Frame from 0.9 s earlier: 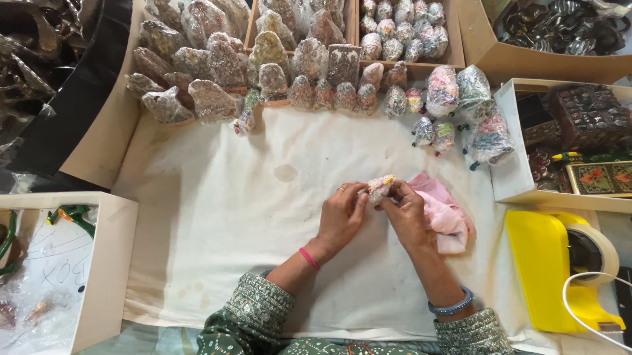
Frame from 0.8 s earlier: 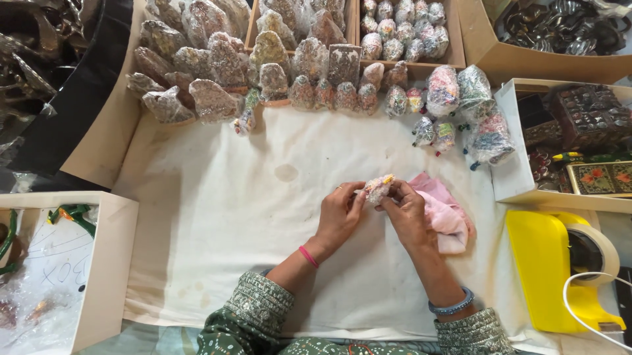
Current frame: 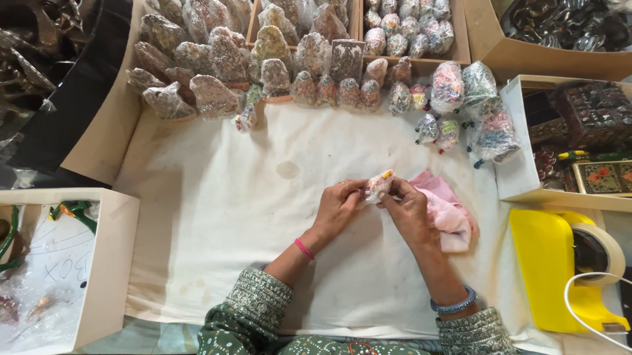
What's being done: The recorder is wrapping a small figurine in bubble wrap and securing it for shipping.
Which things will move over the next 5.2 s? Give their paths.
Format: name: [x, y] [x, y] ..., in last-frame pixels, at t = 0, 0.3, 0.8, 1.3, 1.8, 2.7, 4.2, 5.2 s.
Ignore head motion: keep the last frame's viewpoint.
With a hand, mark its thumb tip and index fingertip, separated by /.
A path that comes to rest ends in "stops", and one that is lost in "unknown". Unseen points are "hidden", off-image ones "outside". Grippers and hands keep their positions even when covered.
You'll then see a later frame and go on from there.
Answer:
bubble-wrapped long-tailed bird figurine: [377, 186] [377, 185] [377, 184] [382, 185] [386, 191] [386, 201] [375, 197] [374, 195]
left hand: [358, 192]/[366, 179] [369, 192]/[369, 177] [367, 193]/[367, 183] [377, 207]/[372, 182] [380, 208]/[376, 194] [385, 216]/[377, 206] [372, 207]/[372, 191] [374, 206]/[371, 194]
right hand: [381, 193]/[381, 181] [380, 191]/[382, 179] [378, 196]/[375, 181] [383, 191]/[380, 186] [387, 194]/[382, 186] [390, 196]/[386, 194] [383, 195]/[383, 196] [396, 187]/[388, 186]

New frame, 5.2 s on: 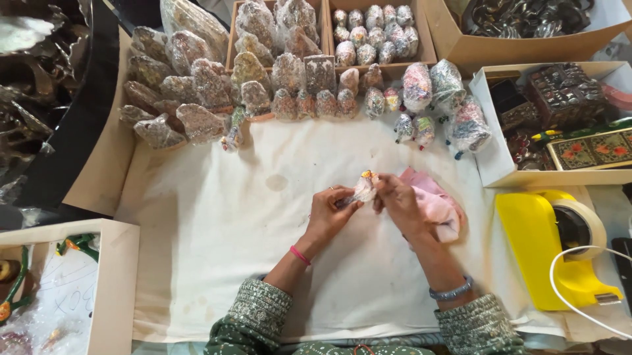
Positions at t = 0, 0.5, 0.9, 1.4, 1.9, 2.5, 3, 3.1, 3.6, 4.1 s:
bubble-wrapped long-tailed bird figurine: [359, 193] [356, 192] [351, 177] [309, 173] [298, 187] [317, 159] [315, 175] [325, 179] [332, 177] [332, 169]
pink cloth: [436, 204] [453, 216] [429, 219] stops
left hand: [361, 203]/[357, 193] [359, 204]/[354, 182] [317, 186]/[304, 161] [300, 187]/[305, 179] [295, 183]/[301, 183] [296, 184]/[304, 168] [305, 190]/[315, 175] [312, 192]/[324, 178] [327, 198]/[330, 187] [325, 181]/[326, 179]
right hand: [379, 183]/[372, 183] [399, 207]/[399, 192] [380, 171]/[379, 165] [335, 179]/[339, 177] [307, 217]/[316, 210] [347, 169]/[343, 167] [340, 174]/[336, 165] [339, 176]/[332, 164] [334, 182]/[331, 176] [340, 172]/[336, 168]

